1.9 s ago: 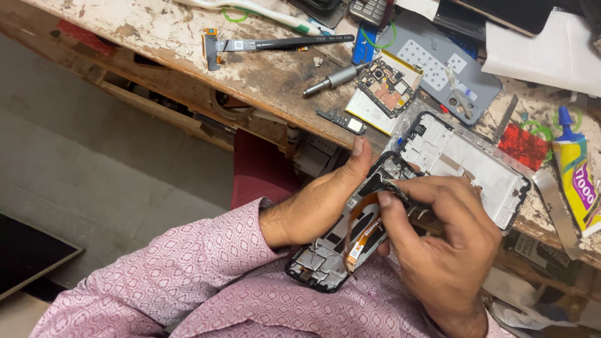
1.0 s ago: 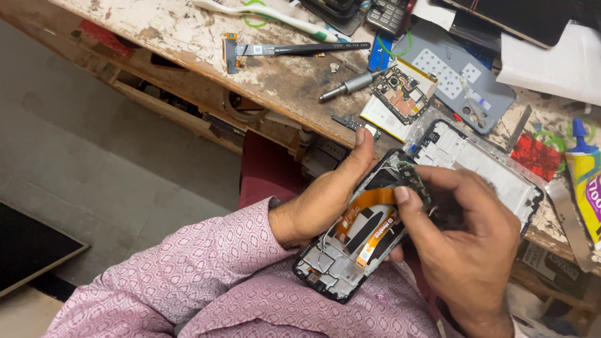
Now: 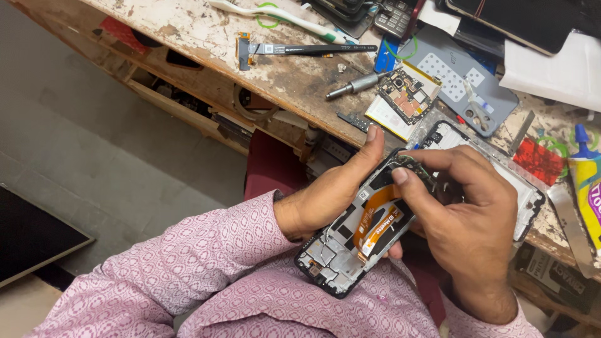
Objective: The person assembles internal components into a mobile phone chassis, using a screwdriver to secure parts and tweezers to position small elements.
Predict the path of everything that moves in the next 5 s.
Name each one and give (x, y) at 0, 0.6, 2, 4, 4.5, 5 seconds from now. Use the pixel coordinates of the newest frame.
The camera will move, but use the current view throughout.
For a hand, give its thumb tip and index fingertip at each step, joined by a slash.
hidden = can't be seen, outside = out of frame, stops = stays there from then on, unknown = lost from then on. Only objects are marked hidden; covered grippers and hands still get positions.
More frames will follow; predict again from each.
black phone frame with dark patterned interior: (361, 223) (361, 219) (354, 210) (201, 19) (151, 6) (200, 16)
small green circuit board with orange flex cable and wires: (415, 169) (419, 172) (413, 183) hidden hidden outside
left hand: (373, 131)/(417, 182) (374, 126)/(426, 174) (356, 112)/(410, 175) (187, 16)/(180, 19) (128, 32)/(128, 15) (280, 70)/(301, 47)
right hand: (399, 173)/(408, 158) (404, 170)/(412, 164) (394, 183)/(402, 176) unknown

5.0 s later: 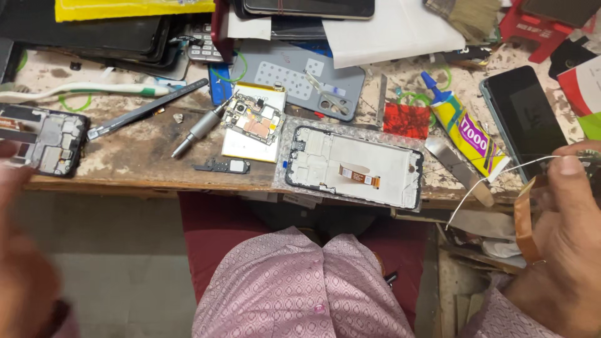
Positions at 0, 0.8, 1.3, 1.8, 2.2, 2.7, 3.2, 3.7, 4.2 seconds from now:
phone chassis with silver-white interior: (354, 168) (354, 168) (353, 171) (364, 155) (363, 191) (353, 237) (350, 238) (348, 240) (344, 238)
small green circuit board with orange flex cable and wires: (582, 161) (568, 193) (567, 197) (594, 203) (486, 165) (413, 176) (395, 182) (379, 179) (375, 175)
black metal tweezers: hidden hidden (600, 225) outside (519, 181) (488, 189) (460, 196) (434, 203) (430, 195)
left hand: (62, 192)/(69, 160) (377, 155)/(377, 142) (385, 142)/(381, 134) (400, 136)/(395, 121) (388, 159)/(395, 146) (361, 207)/(371, 183) (350, 210)/(360, 185) (348, 213)/(357, 185) (341, 211)/(350, 180)
right hand: (562, 160)/(565, 150) (543, 194)/(547, 194) (547, 195)/(565, 192) (573, 205)/(586, 196) (488, 179)/(476, 154) (423, 188)/(434, 164) (413, 199)/(423, 179) (390, 189)/(403, 179) (388, 182)/(394, 171)

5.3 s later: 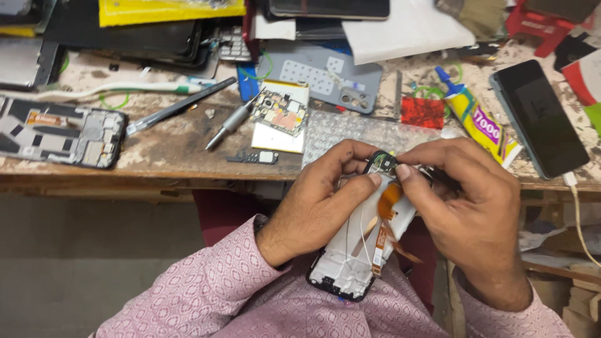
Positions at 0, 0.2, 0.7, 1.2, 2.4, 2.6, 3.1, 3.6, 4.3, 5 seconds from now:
phone chassis with silver-white interior: (364, 227) (364, 230) (358, 226) (356, 228) (353, 229) (352, 231) (351, 231) (344, 217) (342, 221) (340, 237)
small green circuit board with orange flex cable and wires: (388, 165) (385, 170) (378, 167) (378, 168) (377, 172) (379, 175) (374, 173) (365, 163) (354, 162) (344, 171)
black metal tweezers: (439, 178) hidden hidden hidden hidden hidden hidden hidden hidden (357, 179)
left hand: (373, 181)/(381, 161) (368, 173)/(377, 156) (360, 171)/(367, 153) (361, 173)/(369, 153) (354, 177)/(370, 154) (358, 173)/(367, 155) (356, 167)/(360, 155) (349, 163)/(352, 148) (333, 161)/(340, 146) (330, 165)/(340, 154)
right hand: (405, 170)/(408, 156) (401, 186)/(410, 165) (395, 187)/(404, 167) (416, 186)/(402, 167) (408, 185)/(403, 171) (411, 189)/(398, 172) (393, 178)/(392, 160) (380, 168)/(380, 156) (363, 174)/(364, 150) (341, 185)/(339, 154)

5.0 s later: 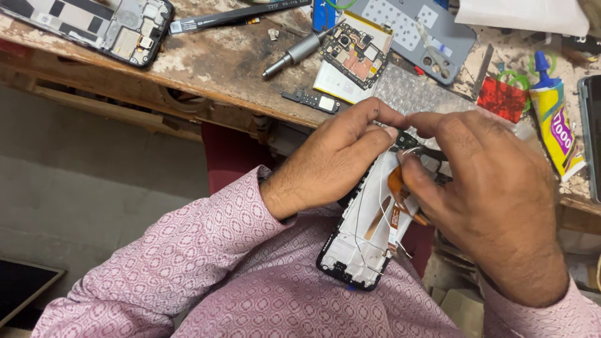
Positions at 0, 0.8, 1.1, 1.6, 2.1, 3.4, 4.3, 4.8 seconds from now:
phone chassis with silver-white interior: (377, 212) (375, 211) (374, 206) (377, 198) (378, 196) (367, 202) stops
small green circuit board with orange flex cable and wires: (407, 143) (407, 147) (408, 143) (411, 139) (408, 135) (398, 136) (392, 135) (392, 134)
black metal tweezers: (428, 153) (443, 166) (445, 164) (455, 163) (450, 159) (432, 150) hidden hidden
left hand: (390, 133)/(400, 125) (400, 163)/(407, 126) (396, 158)/(408, 124) (382, 151)/(405, 117) (385, 149)/(404, 117) (370, 170)/(393, 115) stops
right hand: (404, 156)/(417, 120) (408, 165)/(425, 125) (413, 163)/(426, 126) (417, 159)/(431, 129) (412, 155)/(427, 130) (395, 146)/(412, 122) (411, 153)/(411, 133) (406, 155)/(404, 137)

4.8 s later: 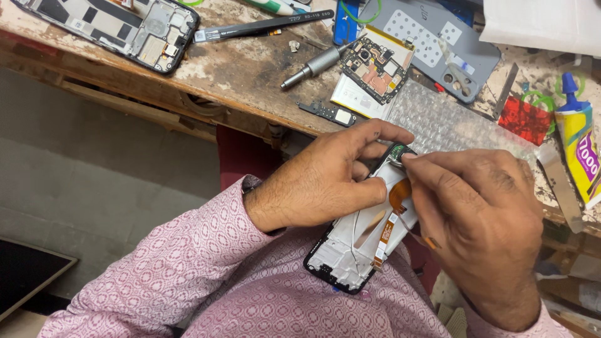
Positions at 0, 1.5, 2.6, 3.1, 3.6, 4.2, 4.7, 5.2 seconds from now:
black metal tweezers: hidden (438, 152) (447, 150) (445, 149) (433, 149) (451, 144) (438, 145) (462, 150)
left hand: (379, 190)/(407, 137) (389, 172)/(395, 141) (383, 172)/(401, 146) (388, 172)/(404, 142) (390, 174)/(401, 138) (382, 163)/(401, 133) (389, 167)/(400, 135) (375, 165)/(403, 129)
right hand: (413, 177)/(412, 160) (402, 167)/(409, 131) (399, 166)/(411, 135) (398, 167)/(409, 133) (402, 165)/(416, 128) (417, 162)/(419, 131) (402, 163)/(417, 132) (416, 162)/(423, 134)

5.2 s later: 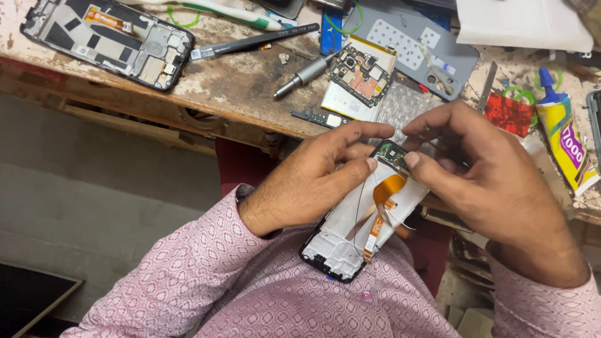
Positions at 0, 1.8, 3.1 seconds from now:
phone chassis with silver-white interior: (364, 212) (299, 188) (264, 189)
small green circuit board with orange flex cable and wires: (394, 156) (305, 127) (262, 129)
black metal tweezers: (446, 148) hidden (470, 105)
left hand: (366, 167)/(391, 132) (285, 134)/(294, 111) (243, 138)/(252, 116)
right hand: (405, 162)/(410, 136) (460, 118)/(466, 108) (341, 130)/(346, 108)

